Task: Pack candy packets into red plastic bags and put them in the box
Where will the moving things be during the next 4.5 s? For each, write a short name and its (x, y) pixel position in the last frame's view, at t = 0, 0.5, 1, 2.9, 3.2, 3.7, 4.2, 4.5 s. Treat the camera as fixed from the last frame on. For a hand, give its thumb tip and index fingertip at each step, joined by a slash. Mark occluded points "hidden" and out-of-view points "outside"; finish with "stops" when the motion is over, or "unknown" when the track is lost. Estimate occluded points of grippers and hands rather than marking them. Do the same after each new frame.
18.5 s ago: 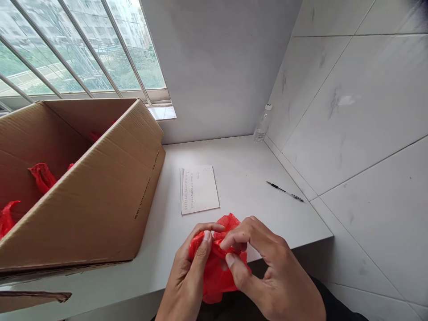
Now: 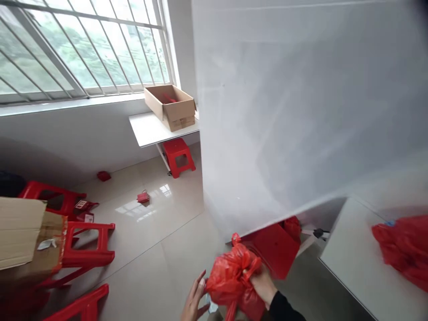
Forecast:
bunch of red plastic bags: (234, 279) (179, 177) (155, 134) (204, 113) (206, 110) stops

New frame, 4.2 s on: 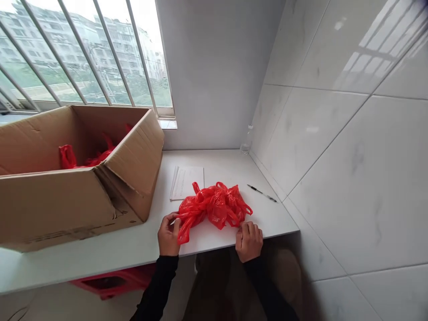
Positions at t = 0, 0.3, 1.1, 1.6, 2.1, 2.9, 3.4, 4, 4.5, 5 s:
red plastic bag with candy packets: (191, 214) (191, 217) (178, 231) (175, 229) (171, 231) (148, 245) (147, 250) (156, 254) (160, 244) (151, 256)
left hand: (179, 215)/(179, 214) (178, 219)/(177, 218) (154, 234)/(155, 233) (153, 232)/(154, 228) (143, 233)/(143, 228) (131, 244)/(135, 244) (126, 256)/(128, 244) (105, 252)/(111, 267) (145, 264)/(137, 256) (125, 245)/(110, 275)
right hand: (242, 232)/(238, 228) (245, 235)/(240, 233) (202, 216)/(200, 216) (209, 215)/(207, 213) (212, 210)/(211, 210) (181, 229)/(178, 233) (182, 243)/(174, 244) (182, 249)/(184, 242) unknown

